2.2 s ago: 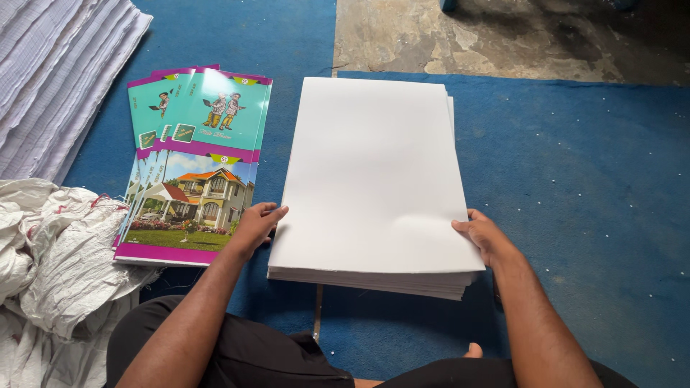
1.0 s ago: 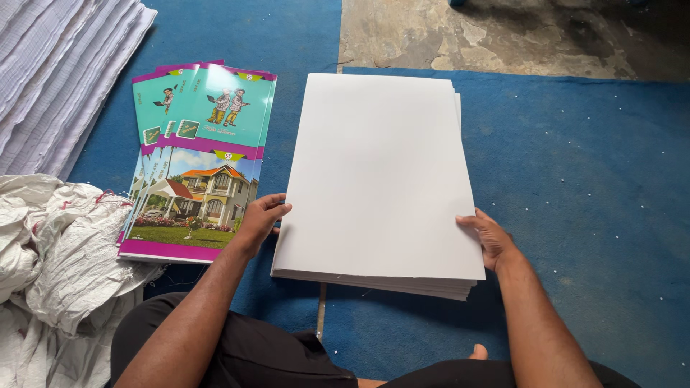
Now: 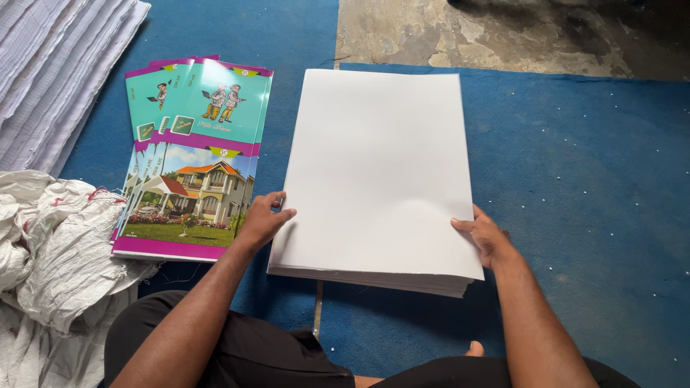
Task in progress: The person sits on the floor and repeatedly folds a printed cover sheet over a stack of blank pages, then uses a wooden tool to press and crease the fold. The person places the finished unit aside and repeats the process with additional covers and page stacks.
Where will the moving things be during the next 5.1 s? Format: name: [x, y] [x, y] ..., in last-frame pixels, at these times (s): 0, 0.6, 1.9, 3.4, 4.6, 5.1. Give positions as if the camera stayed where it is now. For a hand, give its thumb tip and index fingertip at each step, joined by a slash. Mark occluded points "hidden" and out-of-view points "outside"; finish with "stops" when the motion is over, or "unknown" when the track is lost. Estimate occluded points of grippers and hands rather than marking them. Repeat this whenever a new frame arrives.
printed notebook cover sheet: [379, 170] [379, 171] [415, 171] [378, 155] stops
left hand: [293, 212]/[282, 194] [294, 208]/[285, 195] [333, 207]/[342, 186] [340, 187]/[337, 192] [322, 186]/[320, 179] [338, 193]/[341, 189]
right hand: [450, 222]/[461, 203] [457, 220]/[462, 210] [438, 178]/[457, 158] [372, 177]/[391, 148] [364, 181]/[380, 153] [363, 181]/[379, 154]

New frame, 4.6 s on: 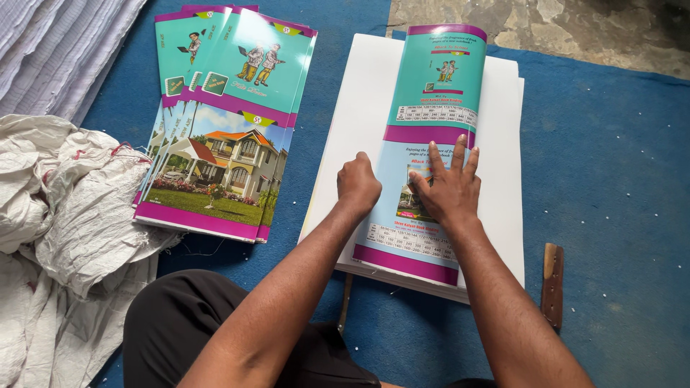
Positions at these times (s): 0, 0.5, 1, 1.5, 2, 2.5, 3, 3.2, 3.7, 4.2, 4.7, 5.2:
brown wooden comb: [552, 286] [552, 286] [552, 286] [552, 286] [552, 286] [552, 286] [554, 278] [554, 254] [480, 199] [472, 181] [469, 135] [473, 96]
left hand: [366, 176]/[364, 168] [382, 185]/[385, 181] [401, 203]/[420, 162] [404, 196]/[418, 168] [414, 222]/[418, 166] [414, 223]/[417, 167] [414, 223]/[418, 166] [414, 222]/[418, 166] [415, 223]/[416, 166] [415, 224]/[419, 167] [412, 219]/[419, 167] [414, 217]/[419, 159]
right hand: [412, 175]/[432, 146] [411, 175]/[431, 147] [427, 166]/[439, 139] [428, 172]/[441, 148] [438, 177]/[448, 153] [529, 219]/[548, 201] [539, 271]/[562, 274] [539, 243]/[555, 241] [480, 207]/[466, 189] [475, 193]/[464, 173] [473, 149]/[465, 130] [476, 112]/[473, 95]

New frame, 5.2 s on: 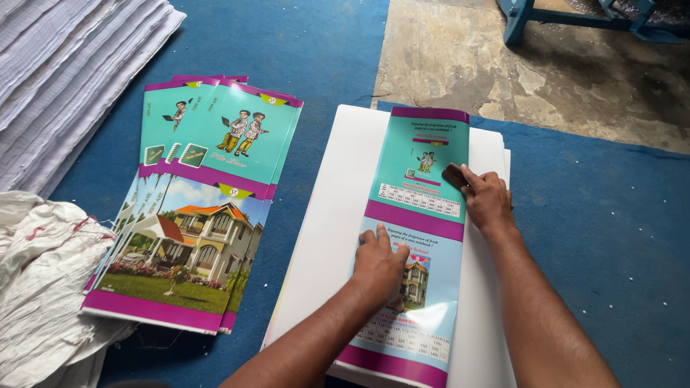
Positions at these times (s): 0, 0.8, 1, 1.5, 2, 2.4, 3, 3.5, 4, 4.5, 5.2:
brown wooden comb: [459, 179] [471, 133] [471, 130] [466, 155] [460, 187] [463, 210] [455, 269] [456, 307] [453, 338] [453, 367] [537, 332]
left hand: [396, 312]/[403, 242] [393, 306]/[399, 238] [392, 305]/[398, 238] [396, 305]/[403, 239] [394, 305]/[401, 237] [399, 305]/[405, 233] [398, 302]/[405, 232] [399, 296]/[399, 234] stops
right hand: [465, 188]/[461, 170] [471, 144]/[479, 127] [470, 142]/[481, 127] [465, 167]/[470, 148] [457, 196]/[459, 174] [458, 215]/[460, 194] [453, 271]/[445, 249] [453, 306]/[441, 285] [454, 334]/[441, 317] [456, 359]/[441, 345] [520, 313]/[519, 294]

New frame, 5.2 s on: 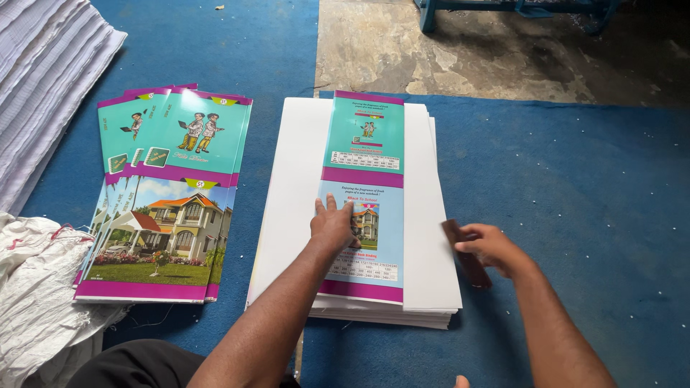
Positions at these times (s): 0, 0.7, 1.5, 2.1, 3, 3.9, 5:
printed notebook cover sheet: [362, 188] [363, 192] [365, 192] [354, 188] [372, 162] [331, 190] [206, 177]
brown wooden comb: [466, 254] [478, 264] [496, 278] stops
left hand: [360, 249]/[351, 200] [360, 251]/[351, 204] [359, 252]/[351, 217] [408, 221]/[368, 207] [351, 198]/[354, 165] [289, 226]/[279, 197] [159, 218]/[147, 185]
right hand: [457, 248]/[457, 235] [455, 237]/[465, 227] [395, 239]/[395, 233] [414, 204]/[386, 209] [410, 212]/[384, 227] [392, 220]/[379, 232] [390, 223]/[380, 235]

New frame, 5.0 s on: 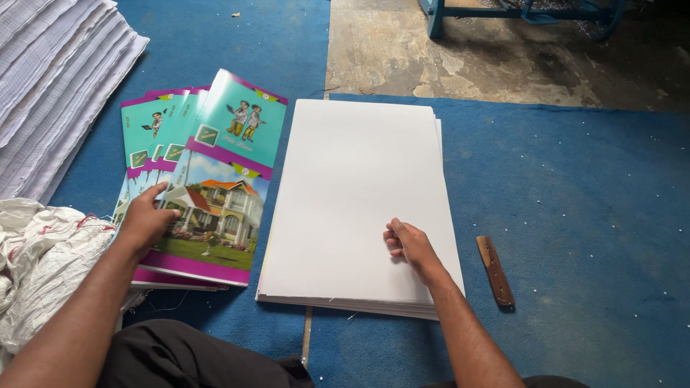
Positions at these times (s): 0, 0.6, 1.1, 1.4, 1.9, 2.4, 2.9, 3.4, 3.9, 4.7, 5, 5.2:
printed notebook cover sheet: [221, 175] [193, 187] stops
printed notebook cover sheet: [363, 196] [363, 196] [363, 196] [363, 196] [363, 196] [369, 194] [371, 192] [374, 190] [371, 192] [384, 190] [384, 191] [376, 192]
left hand: [176, 214]/[165, 183] [139, 229]/[132, 207] [152, 223]/[139, 208] [230, 209]/[221, 196] [284, 239]/[272, 220] [289, 247]/[273, 220] [289, 246]/[272, 222] [283, 235]/[264, 217] [283, 236]/[281, 231] [315, 235]/[309, 225] [322, 235]/[316, 226] [322, 236]/[311, 228]
right hand: [395, 219]/[386, 232] [395, 221]/[387, 231] [394, 221]/[386, 232] [389, 224]/[384, 230] [410, 238]/[415, 224] [431, 244]/[460, 238] [440, 238]/[453, 241] [454, 225]/[452, 222] [455, 231]/[455, 223] [453, 220]/[464, 197] [439, 217]/[462, 192] [418, 213]/[442, 187]

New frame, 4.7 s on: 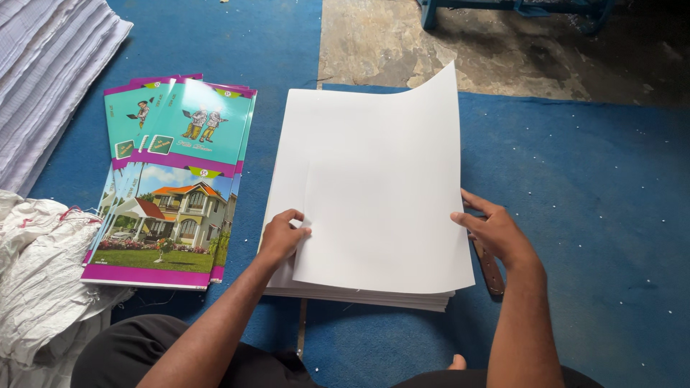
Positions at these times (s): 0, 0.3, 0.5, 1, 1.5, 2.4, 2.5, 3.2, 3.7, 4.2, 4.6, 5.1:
printed notebook cover sheet: [383, 189] [386, 190] [380, 189] [386, 185] [372, 169] [363, 175] [362, 177] [358, 181] stops
left hand: [309, 230]/[303, 219] [316, 230]/[310, 221] [316, 232]/[305, 223] [333, 220]/[335, 217] [342, 214]/[338, 220] [332, 216]/[332, 222] [329, 221]/[324, 224] [309, 222]/[302, 208] [305, 223]/[303, 210] [308, 221]/[314, 202] stops
right hand: [451, 216]/[462, 192] [436, 212]/[460, 186] [415, 209]/[439, 182] [379, 216]/[385, 189] [347, 231]/[351, 204] [366, 203]/[386, 174] [366, 205]/[385, 175] [360, 209]/[378, 180] [355, 209]/[373, 181] stops

